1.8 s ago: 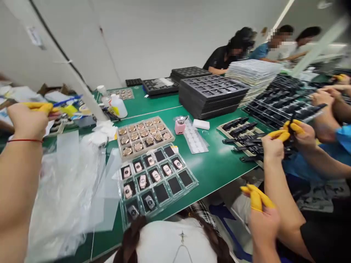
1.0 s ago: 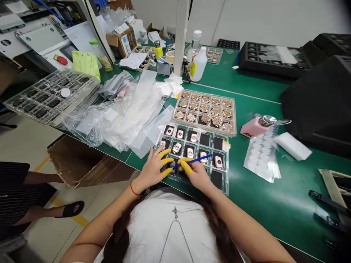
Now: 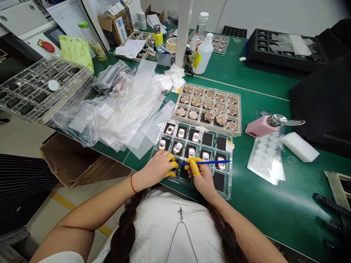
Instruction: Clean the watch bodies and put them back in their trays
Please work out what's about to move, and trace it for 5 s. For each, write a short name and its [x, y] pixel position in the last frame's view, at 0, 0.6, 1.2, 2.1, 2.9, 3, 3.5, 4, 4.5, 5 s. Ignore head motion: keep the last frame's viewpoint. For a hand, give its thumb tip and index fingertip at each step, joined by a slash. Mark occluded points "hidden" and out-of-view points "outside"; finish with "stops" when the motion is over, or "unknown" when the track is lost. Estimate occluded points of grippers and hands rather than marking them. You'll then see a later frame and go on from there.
blue plastic pry stick: [206, 163] [203, 165] [200, 166] [206, 191] [198, 201] [200, 202] [199, 199] [187, 206] [184, 204] [201, 192]
dark grey watch body: [175, 169] [175, 169] [174, 169] [180, 171] [180, 178] [181, 179] [174, 179] [167, 184] [164, 186] [167, 182]
left hand: [175, 174]/[175, 167] [175, 169]/[173, 167] [171, 170]/[173, 166] [179, 173]/[178, 169] [185, 183]/[185, 175] [185, 183]/[187, 176] [179, 188]/[180, 177] [171, 189]/[171, 181] [167, 191]/[167, 184] [169, 189]/[174, 180]
right hand: [190, 161]/[185, 170] [186, 163]/[180, 169] [185, 165]/[179, 169] [188, 179]/[187, 174] [190, 184]/[190, 189] [191, 184]/[191, 188] [186, 182]/[185, 186] [178, 187]/[177, 193] [168, 189]/[172, 193] [182, 182]/[181, 189]

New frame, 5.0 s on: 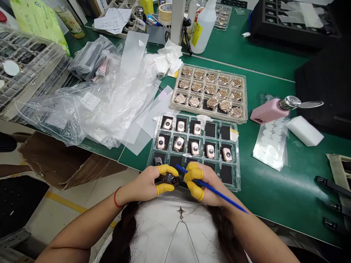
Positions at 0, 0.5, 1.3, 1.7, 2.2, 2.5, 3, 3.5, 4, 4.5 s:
blue plastic pry stick: [212, 189] [221, 179] [217, 177] [216, 176] [219, 171] [199, 170] [183, 162] [183, 165] stops
dark grey watch body: [171, 179] [175, 173] [183, 167] [173, 167] stops
left hand: [174, 188]/[178, 176] [173, 177]/[176, 170] [179, 167]/[183, 162] [146, 160]/[146, 161] [136, 166]/[141, 162] [151, 166]/[157, 162] [158, 168]/[160, 160] stops
right hand: [188, 179]/[188, 187] [194, 174]/[196, 181] [189, 169]/[190, 175] [190, 166]/[190, 171] [195, 159]/[193, 161] [176, 168]/[170, 165] [164, 163]/[159, 161] stops

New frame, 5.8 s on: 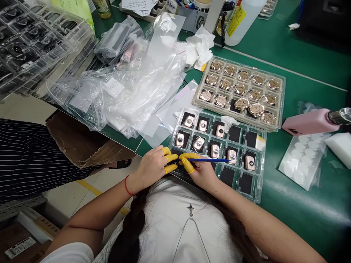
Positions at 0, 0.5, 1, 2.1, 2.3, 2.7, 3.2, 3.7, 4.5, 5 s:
blue plastic pry stick: [203, 160] [210, 153] [205, 157] [205, 137] [205, 136] [208, 130] [202, 133] [200, 133] [235, 139] [226, 142]
left hand: [176, 165]/[176, 158] [175, 169]/[176, 159] [172, 165]/[172, 162] [179, 142]/[180, 139] [179, 143]/[181, 139] [180, 142]/[181, 138] [181, 140]/[181, 140] [179, 140]/[177, 142] [193, 143]/[199, 141] [199, 147]/[199, 142]
right hand: [183, 160]/[177, 161] [187, 153]/[181, 158] [184, 156]/[178, 158] [186, 136]/[181, 136] [186, 135]/[181, 137] [187, 131]/[184, 138] [188, 135]/[183, 138] [187, 136]/[182, 136] [212, 137]/[207, 145] [208, 141]/[200, 141]

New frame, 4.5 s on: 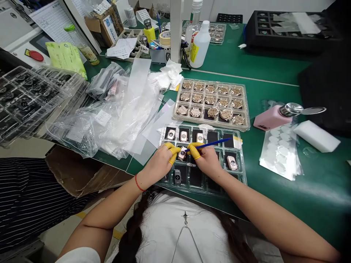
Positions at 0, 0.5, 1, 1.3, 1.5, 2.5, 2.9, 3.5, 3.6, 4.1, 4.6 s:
blue plastic pry stick: [208, 145] [205, 148] [205, 149] [204, 148] [201, 147] [204, 149] [217, 146] [213, 145] stops
left hand: [175, 154]/[181, 151] [183, 156]/[183, 152] [183, 157]/[183, 152] [183, 157]/[183, 152] [183, 156]/[183, 153] [183, 158]/[183, 154] [182, 161]/[181, 158] [183, 163]/[182, 159] [184, 162]/[183, 158] stops

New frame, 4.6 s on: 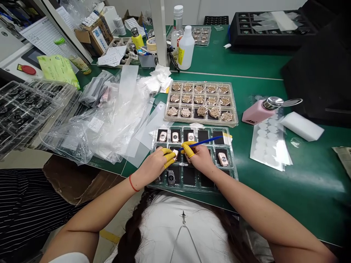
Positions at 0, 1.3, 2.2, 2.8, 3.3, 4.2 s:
blue plastic pry stick: [200, 143] [211, 150] [209, 152] [208, 154] [206, 148] [209, 157]
left hand: [174, 161]/[176, 156] [174, 161]/[175, 165] [188, 160]/[186, 156] [188, 160]/[186, 157] [189, 160]/[186, 157] [190, 161]/[188, 160]
right hand: [182, 146]/[179, 149] [195, 156]/[193, 158] [194, 154]/[189, 155] [193, 154]/[189, 155] [193, 153]/[191, 159] [195, 155]/[190, 155]

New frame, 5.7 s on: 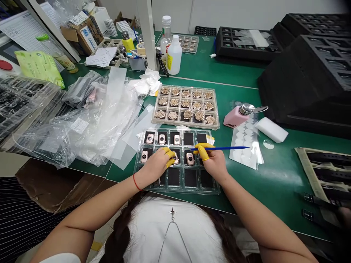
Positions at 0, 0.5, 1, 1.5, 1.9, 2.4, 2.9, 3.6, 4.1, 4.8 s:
blue plastic pry stick: [219, 148] [211, 159] [211, 153] [217, 151] [231, 157] [226, 162] [229, 162] [230, 156] [236, 157] [225, 165]
left hand: [175, 161]/[174, 160] [170, 160]/[168, 166] [186, 158]/[190, 155] [188, 168]/[187, 166] [192, 157]/[195, 155] [208, 164]/[203, 162] [207, 164]/[202, 163] [206, 164]/[200, 163] [203, 166]/[201, 168] [200, 165]/[197, 169]
right hand: [195, 148]/[192, 151] [196, 157]/[192, 157] [194, 154]/[193, 162] [199, 151]/[195, 157] [214, 156]/[208, 159] [212, 158]/[206, 157] [214, 158]/[207, 157] [212, 155]/[208, 163] [217, 154]/[210, 159] [210, 161]/[204, 160]

